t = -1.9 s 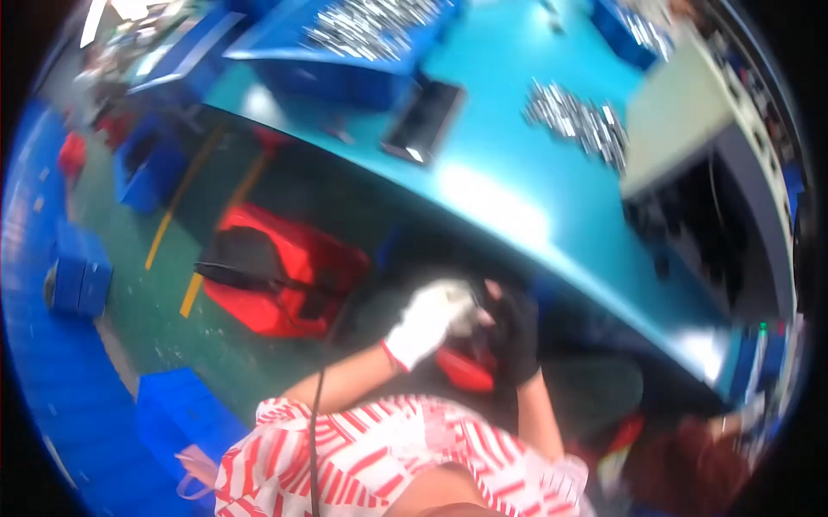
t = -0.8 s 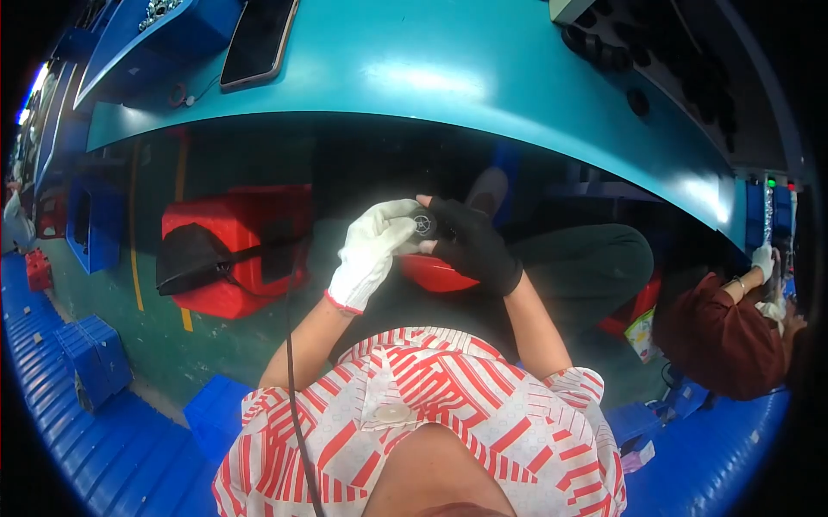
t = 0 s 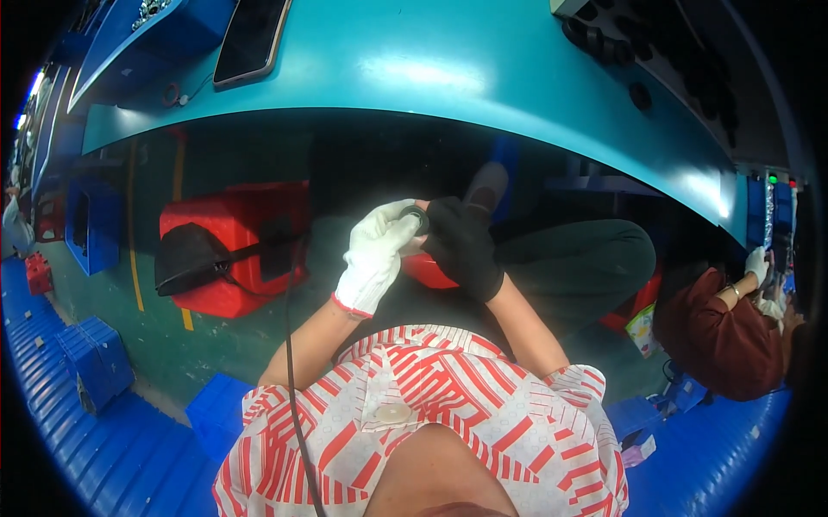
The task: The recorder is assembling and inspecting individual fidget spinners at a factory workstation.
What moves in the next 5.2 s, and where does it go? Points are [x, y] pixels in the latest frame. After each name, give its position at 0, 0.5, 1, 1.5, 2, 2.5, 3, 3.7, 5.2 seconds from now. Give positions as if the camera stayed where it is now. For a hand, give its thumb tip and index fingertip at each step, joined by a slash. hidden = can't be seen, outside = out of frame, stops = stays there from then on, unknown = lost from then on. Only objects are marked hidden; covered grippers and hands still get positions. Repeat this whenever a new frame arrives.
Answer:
black round plastic spinner body: [415, 221] [426, 222] [421, 225] [421, 226] [420, 225] [427, 224] [428, 224] [422, 230] [453, 214]
shiny metal ring insert: [417, 222] [427, 222] [423, 226] [423, 226] [423, 226] [431, 228] [430, 227] [430, 235] hidden
left hand: [409, 217]/[416, 201] [415, 220]/[420, 199] [413, 217]/[417, 198] [420, 227]/[423, 202] [416, 220]/[424, 201] [415, 229]/[413, 200] [417, 228]/[421, 202] [423, 240]/[412, 200] [427, 230]/[419, 193]
right hand: [422, 238]/[419, 205] [428, 242]/[427, 206] [426, 244]/[426, 207] [421, 246]/[423, 216] [423, 244]/[425, 207] [439, 216]/[425, 230] [439, 220]/[432, 207] [433, 226]/[426, 212] [475, 212]/[459, 214]

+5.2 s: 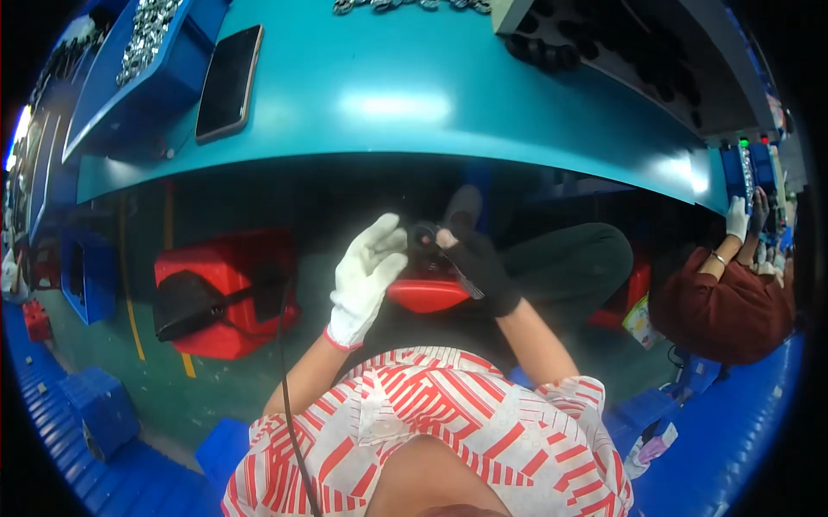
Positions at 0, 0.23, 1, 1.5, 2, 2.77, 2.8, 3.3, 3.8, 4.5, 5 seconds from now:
black round plastic spinner body: [424, 239] [396, 253] [395, 247] [411, 241] [376, 238] [373, 237] [373, 235] [375, 235] [384, 241] [382, 251] [387, 255]
shiny metal ring insert: hidden hidden hidden hidden [438, 8] [444, 34] [441, 32] [377, 213] [393, 242] hidden hidden
left hand: [402, 257]/[392, 223] [405, 274]/[388, 229] [382, 256]/[384, 234] [389, 267]/[400, 238] [368, 244]/[367, 220] [365, 239]/[368, 219] [363, 237]/[367, 217] [366, 239]/[372, 221] [379, 248]/[383, 225] [391, 261]/[384, 232] [391, 267]/[385, 240]
right hand: [444, 234]/[430, 238] [419, 241]/[400, 253] [401, 266]/[407, 222] [402, 263]/[402, 223] [439, 10]/[446, 2] [451, 26]/[455, 26] [451, 27]/[454, 27] [394, 222]/[392, 197] [403, 253]/[399, 232] [397, 267]/[390, 238] [404, 262]/[399, 244]

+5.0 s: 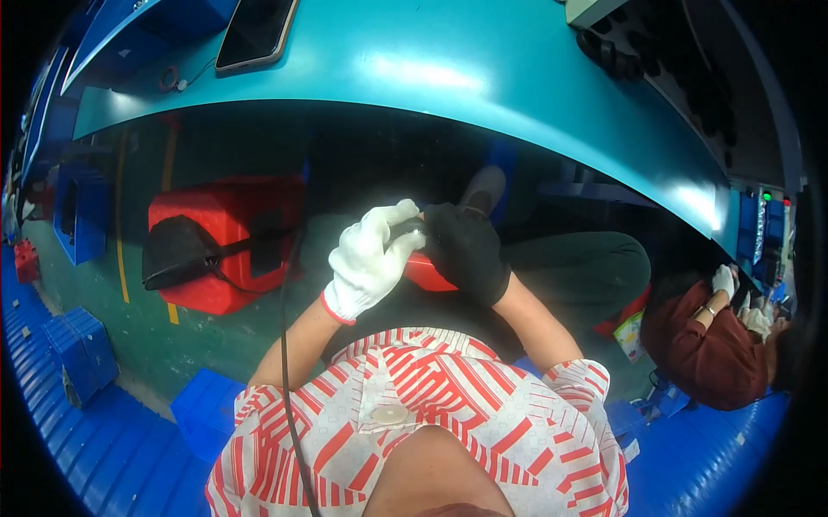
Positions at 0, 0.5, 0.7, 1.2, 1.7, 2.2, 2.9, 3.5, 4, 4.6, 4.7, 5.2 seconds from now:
black round plastic spinner body: [409, 227] [412, 224] [417, 224] [418, 230] [413, 232] [416, 237] [415, 245] [415, 236] [418, 236] [417, 241] [417, 241] [410, 241]
left hand: [411, 240]/[410, 211] [414, 231]/[414, 204] [414, 231]/[417, 206] [417, 240]/[416, 208] [415, 244]/[403, 207] [413, 242]/[409, 213] [417, 256]/[416, 220] [417, 241]/[414, 215] [414, 244]/[412, 217] [418, 252]/[414, 219] [419, 253]/[414, 218] [411, 243]/[414, 215]
right hand: [426, 237]/[425, 218] [421, 241]/[424, 220] [427, 236]/[427, 214] [427, 249]/[429, 215] [431, 234]/[422, 223] [434, 234]/[419, 227] [427, 235]/[418, 241] [422, 261]/[418, 222] [425, 257]/[417, 219] [423, 268]/[416, 223] stops

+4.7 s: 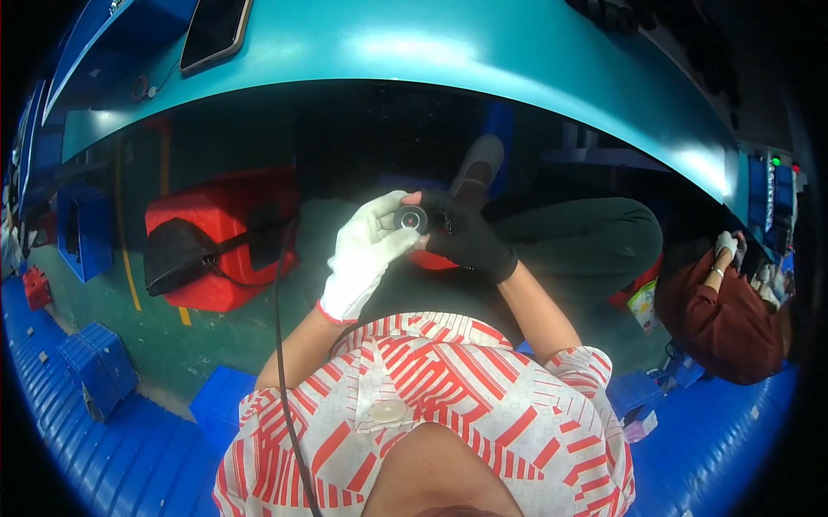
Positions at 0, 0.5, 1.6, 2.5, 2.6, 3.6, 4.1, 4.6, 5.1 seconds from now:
left hand: [412, 231]/[406, 196] [404, 222]/[405, 192] [399, 219]/[402, 196] [405, 219]/[406, 201] [403, 216]/[408, 202] [398, 224]/[403, 205] [408, 227]/[414, 203] stops
right hand: [419, 248]/[408, 200] [419, 248]/[405, 204] [421, 233]/[416, 206] [413, 237]/[408, 207] [417, 234]/[410, 205] [426, 226]/[416, 200] stops

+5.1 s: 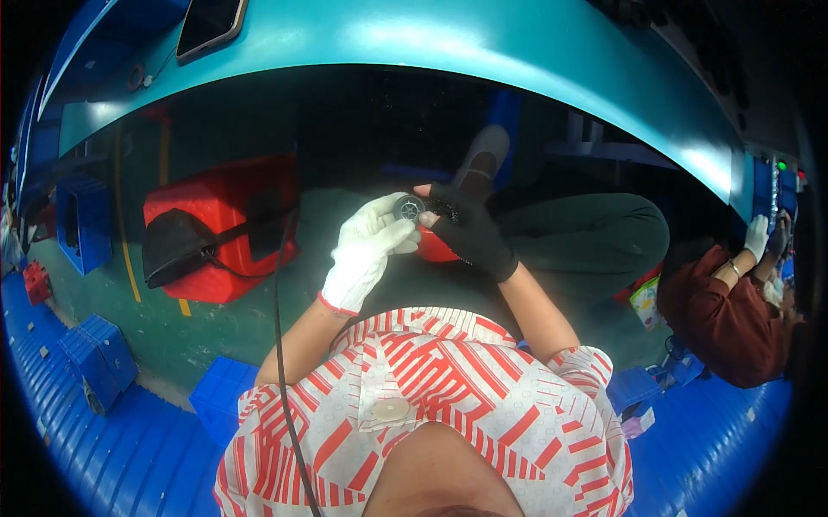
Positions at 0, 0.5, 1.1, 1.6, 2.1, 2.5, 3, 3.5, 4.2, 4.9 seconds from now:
left hand: [411, 221]/[410, 195] [415, 222]/[417, 194] [413, 221]/[415, 193] [410, 220]/[411, 193] [409, 222]/[401, 178] [410, 225]/[399, 179] [403, 223]/[393, 182] [403, 223]/[396, 184] stops

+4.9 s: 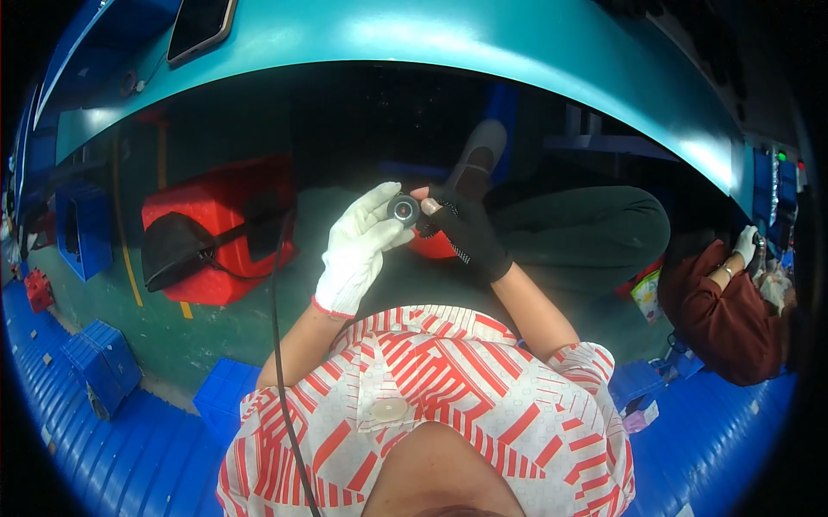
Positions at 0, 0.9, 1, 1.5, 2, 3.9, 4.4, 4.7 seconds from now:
shiny metal ring insert: [402, 211] hidden hidden hidden hidden [426, 209] [416, 218] [410, 219]
left hand: [401, 222]/[397, 185] [400, 223]/[396, 191] [397, 222]/[396, 193] [399, 211]/[397, 185] [406, 217]/[396, 184] [382, 210]/[400, 198] stops
right hand: [429, 205]/[415, 193] [408, 218]/[412, 201] [407, 217]/[411, 201] [410, 219]/[414, 199] [412, 213]/[414, 194] [426, 223]/[428, 198] [420, 234]/[422, 207] [418, 232]/[419, 209]

